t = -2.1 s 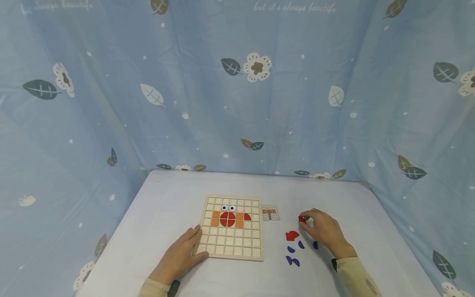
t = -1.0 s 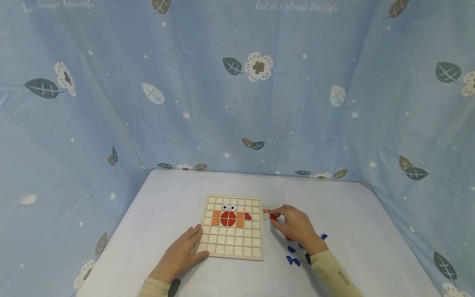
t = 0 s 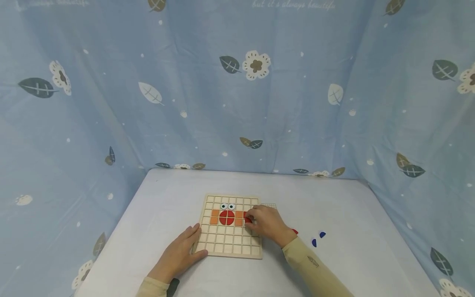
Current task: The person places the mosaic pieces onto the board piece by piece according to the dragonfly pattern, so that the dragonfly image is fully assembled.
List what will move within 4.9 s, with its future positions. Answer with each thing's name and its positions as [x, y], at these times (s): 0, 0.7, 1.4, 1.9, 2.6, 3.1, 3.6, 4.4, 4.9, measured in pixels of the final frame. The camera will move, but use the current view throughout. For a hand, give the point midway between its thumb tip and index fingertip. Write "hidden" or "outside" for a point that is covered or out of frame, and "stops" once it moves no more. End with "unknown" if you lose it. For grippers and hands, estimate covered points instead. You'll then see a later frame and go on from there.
right hand: [245, 224] [243, 225] [243, 225] [263, 217] [294, 232] [293, 236] stops

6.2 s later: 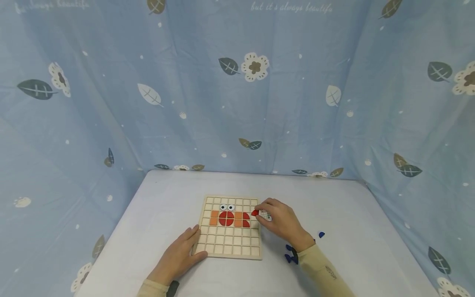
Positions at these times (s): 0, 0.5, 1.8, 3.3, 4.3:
red quarter-circle mosaic piece: [255, 213] [230, 209] [209, 211] stops
right hand: [254, 217] [229, 211] [206, 212] stops

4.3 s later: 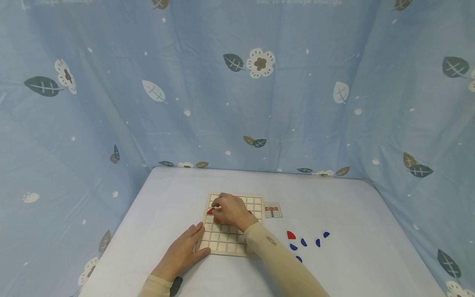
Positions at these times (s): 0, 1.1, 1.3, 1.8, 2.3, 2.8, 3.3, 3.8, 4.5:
right hand: [210, 211] [277, 231] [288, 235] [289, 240] [287, 240] stops

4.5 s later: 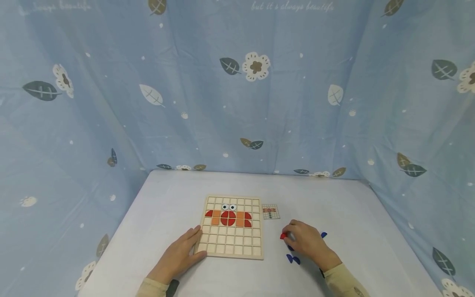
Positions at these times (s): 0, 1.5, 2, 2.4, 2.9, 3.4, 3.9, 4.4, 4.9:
red quarter-circle mosaic piece: [284, 236] [238, 219] [216, 214] [208, 217] [207, 220] stops
right hand: [283, 241] [237, 223] [214, 217] [206, 219] [205, 222] [205, 224] [205, 223] [205, 222] [210, 220]

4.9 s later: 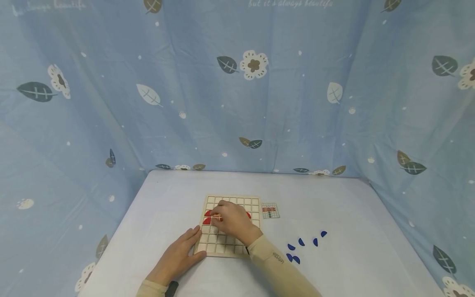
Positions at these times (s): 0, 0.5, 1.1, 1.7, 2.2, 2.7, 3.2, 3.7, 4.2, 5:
blue semicircle mosaic piece: [301, 242] [301, 242] [301, 242] [301, 242] [301, 243] [301, 242] [302, 242] [302, 241] [298, 238] [270, 231]
right hand: [209, 220] [238, 223] [280, 226] [302, 244] [301, 247] [302, 246] [302, 248] [302, 247] [297, 242] [269, 235]

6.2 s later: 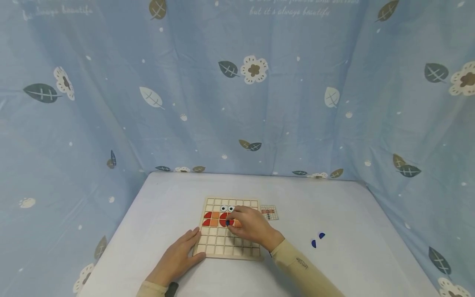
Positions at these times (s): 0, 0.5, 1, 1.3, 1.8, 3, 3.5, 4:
right hand: [226, 226] [220, 233] [220, 234] [220, 234] [221, 234] [280, 231] [314, 233] [323, 237]

